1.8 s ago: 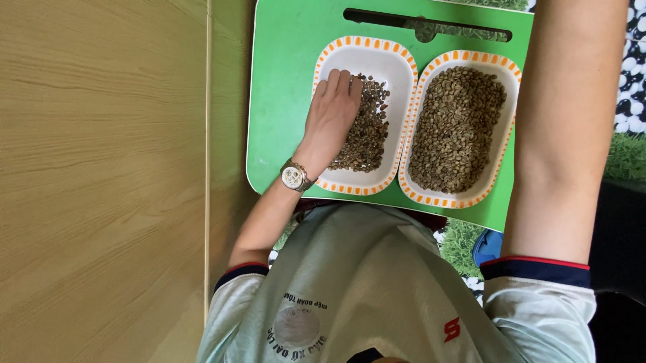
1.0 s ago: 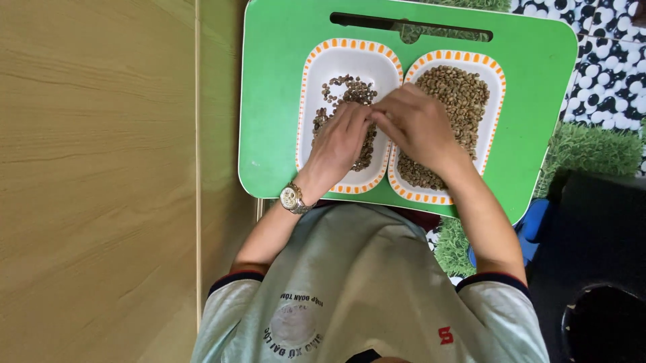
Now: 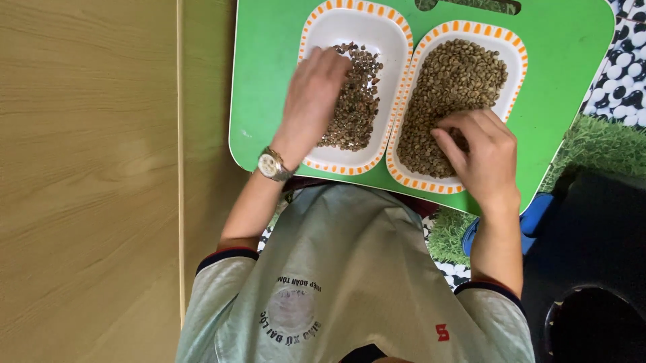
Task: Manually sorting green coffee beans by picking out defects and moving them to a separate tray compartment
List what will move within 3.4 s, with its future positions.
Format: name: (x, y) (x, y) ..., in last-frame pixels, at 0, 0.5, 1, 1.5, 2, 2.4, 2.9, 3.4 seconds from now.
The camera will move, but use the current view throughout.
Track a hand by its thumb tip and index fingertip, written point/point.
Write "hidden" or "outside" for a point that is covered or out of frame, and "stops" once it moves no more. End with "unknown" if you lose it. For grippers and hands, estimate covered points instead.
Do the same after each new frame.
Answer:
left hand: (336, 76)/(349, 63) (334, 74)/(337, 64) (325, 67)/(335, 68) (321, 66)/(329, 67) (332, 68)/(333, 60) (346, 59)/(346, 55) (357, 46)/(352, 51) (343, 41)/(345, 41)
right hand: (437, 133)/(444, 125) (423, 127)/(431, 120) (413, 122)/(420, 120) (411, 125)/(417, 123) (420, 128)/(426, 123) (438, 124)/(444, 117) (446, 136)/(453, 130) (438, 149)/(446, 145)

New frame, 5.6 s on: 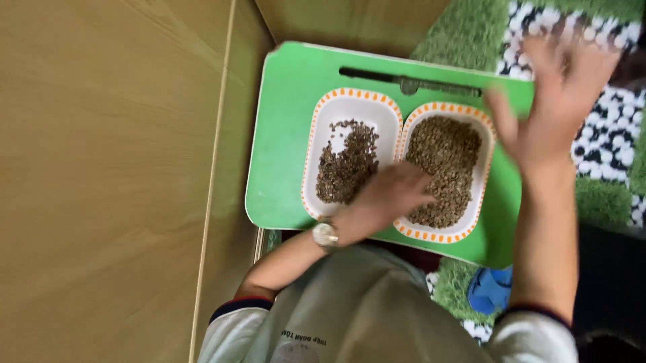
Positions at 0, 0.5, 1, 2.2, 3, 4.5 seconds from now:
left hand: (426, 200)/(423, 190) (383, 173)/(369, 165) (358, 167)/(348, 152) (336, 145)/(337, 137) (371, 193)/(375, 190) (382, 176)/(386, 168)

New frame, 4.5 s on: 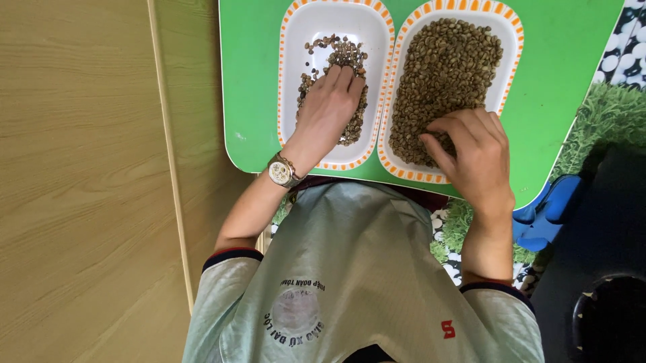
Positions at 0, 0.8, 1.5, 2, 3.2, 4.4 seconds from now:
green coffee bean: hidden hidden (352, 121) (390, 130) (423, 126) hidden
left hand: (351, 94)/(356, 83) (334, 93)/(349, 85) (341, 121)/(348, 118) (361, 123)/(385, 119) (333, 109)/(331, 93) (301, 97)/(302, 83)
right hand: (425, 138)/(434, 130) (405, 130)/(411, 125) (355, 123)/(356, 121) (391, 133)/(392, 136) (423, 138)/(430, 118) (330, 98)/(331, 92)

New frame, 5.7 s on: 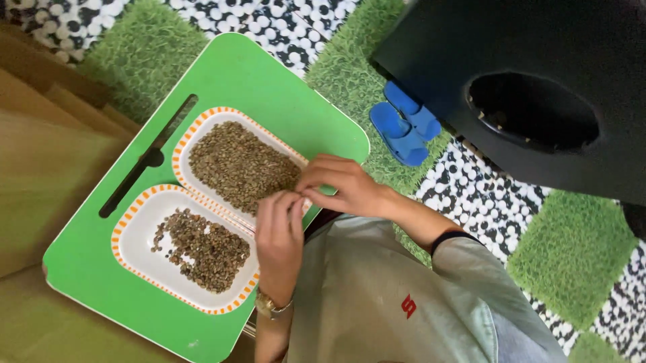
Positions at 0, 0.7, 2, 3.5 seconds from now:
right hand: (301, 192)/(295, 190) (319, 180)/(318, 180) (307, 179)/(304, 175) (305, 183)/(303, 180)

